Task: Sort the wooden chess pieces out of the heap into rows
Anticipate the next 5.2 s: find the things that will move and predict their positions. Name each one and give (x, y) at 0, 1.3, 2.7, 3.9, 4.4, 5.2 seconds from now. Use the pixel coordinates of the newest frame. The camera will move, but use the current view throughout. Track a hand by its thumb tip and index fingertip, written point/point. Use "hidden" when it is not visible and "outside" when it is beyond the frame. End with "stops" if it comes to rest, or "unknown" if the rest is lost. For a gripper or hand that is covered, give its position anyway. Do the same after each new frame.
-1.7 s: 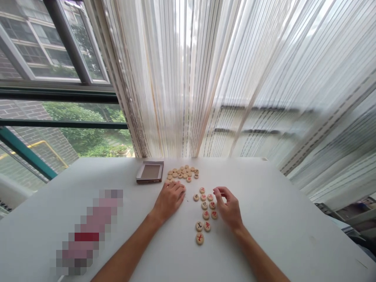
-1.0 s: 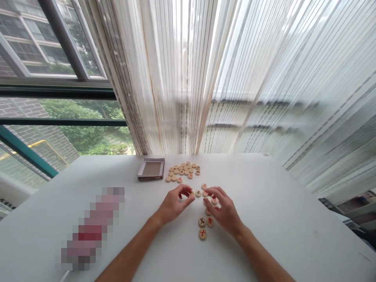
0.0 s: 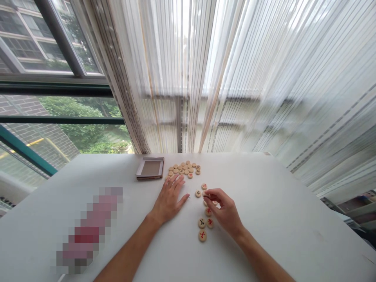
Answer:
round wooden chess piece with dark character: (205, 194) (207, 184) (194, 199) (195, 199) (194, 200) (193, 204)
left hand: (187, 194)/(188, 183) (196, 174)/(197, 178) (195, 204)/(196, 198) (192, 201)/(193, 196) (193, 202)/(192, 197) (191, 199)/(190, 203)
right hand: (207, 198)/(205, 194) (209, 183)/(208, 180) (197, 202)/(196, 200) (197, 203)/(193, 195) (197, 203)/(194, 199) (196, 207)/(191, 203)

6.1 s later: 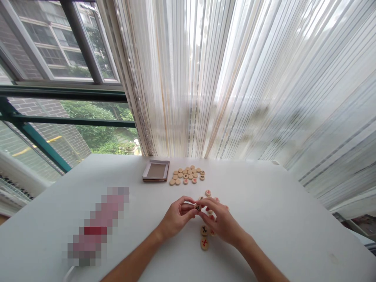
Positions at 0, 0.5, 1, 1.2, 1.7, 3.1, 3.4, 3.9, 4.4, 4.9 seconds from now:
round wooden chess piece with dark character: (198, 207) (210, 193) (210, 195) (204, 198) (195, 209) (195, 206) (198, 208) (209, 199) (201, 206) (199, 211)
right hand: (202, 211)/(196, 203) (214, 196)/(211, 194) (211, 198)/(207, 190) (208, 202)/(202, 195) (199, 211)/(196, 208) (200, 208)/(197, 208) (199, 211)/(195, 208) (209, 201)/(207, 199) (204, 207)/(199, 207) (200, 209)/(199, 211)

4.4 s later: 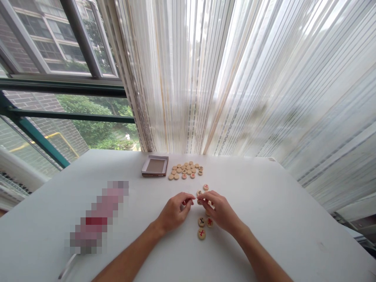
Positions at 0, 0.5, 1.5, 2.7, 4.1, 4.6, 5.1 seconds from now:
left hand: (191, 202)/(197, 199) (190, 199)/(195, 197) (199, 204)/(204, 195) (195, 199)/(203, 193) (188, 182)/(192, 180) (185, 180)/(188, 178) (182, 180)/(186, 178)
right hand: (202, 201)/(197, 200) (198, 202)/(197, 205) (217, 186)/(215, 184) (213, 189)/(214, 190) (212, 187)/(207, 184) (211, 219)/(208, 187) (211, 212)/(209, 186)

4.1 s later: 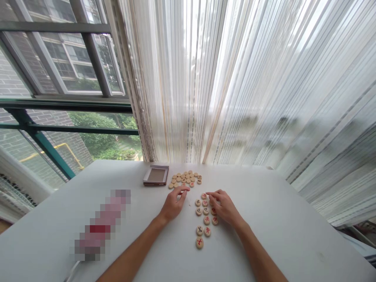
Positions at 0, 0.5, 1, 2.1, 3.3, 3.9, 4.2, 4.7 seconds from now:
left hand: (187, 191)/(190, 189) (184, 188)/(187, 186) (182, 188)/(185, 187) (202, 242)/(193, 237) (200, 224)/(190, 233) (197, 211)/(191, 222) (194, 205)/(190, 216) (178, 181)/(181, 177)
right hand: (210, 196)/(206, 193) (209, 228)/(206, 196) (209, 220)/(207, 195) (203, 232)/(201, 198) (209, 229)/(205, 197) (209, 223)/(206, 197) (209, 221)/(207, 196) (214, 197)/(211, 190)

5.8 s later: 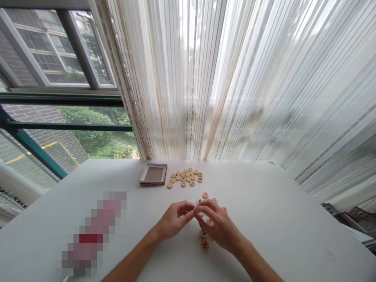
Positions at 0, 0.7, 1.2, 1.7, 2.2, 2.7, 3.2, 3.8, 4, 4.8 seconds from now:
round wooden chess piece with dark character: hidden (195, 209) (188, 204) (193, 204) (196, 210) (198, 206) (210, 192) (202, 207) (200, 211) (197, 206)
left hand: (197, 211)/(200, 210) (196, 212)/(194, 208) (190, 201)/(185, 202) (195, 208)/(196, 199) (199, 217)/(197, 208) (196, 212)/(196, 204) (190, 203)/(191, 202) (194, 207)/(195, 206) (196, 210)/(196, 209) (196, 209)/(196, 204)
right hand: (200, 216)/(194, 213) (201, 213)/(193, 206) (220, 192)/(216, 190) (209, 204)/(205, 197) (201, 213)/(198, 206) (202, 210)/(198, 205) (213, 197)/(209, 188) (200, 212)/(202, 206) (199, 211)/(202, 210) (200, 209)/(196, 201)

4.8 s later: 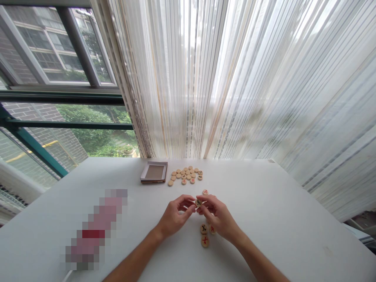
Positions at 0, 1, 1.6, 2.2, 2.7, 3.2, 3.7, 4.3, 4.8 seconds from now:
round wooden chess piece with dark character: (198, 203) (190, 201) (191, 196) (200, 207) (198, 208) (197, 206) (197, 205) (197, 203) (194, 210)
left hand: (196, 206)/(196, 201) (194, 203)/(192, 199) (189, 197)/(192, 192) (197, 209)/(198, 205) (198, 213)/(198, 208) (196, 208)/(196, 203) (195, 207)/(196, 202) (195, 207)/(195, 202) (196, 208)/(193, 208)
right hand: (200, 206)/(196, 198) (217, 190)/(214, 187) (213, 193)/(209, 191) (199, 211)/(199, 207) (200, 207)/(200, 209) (200, 208)/(196, 204) (199, 209)/(196, 203) (200, 207)/(195, 200) (195, 216)/(192, 211)

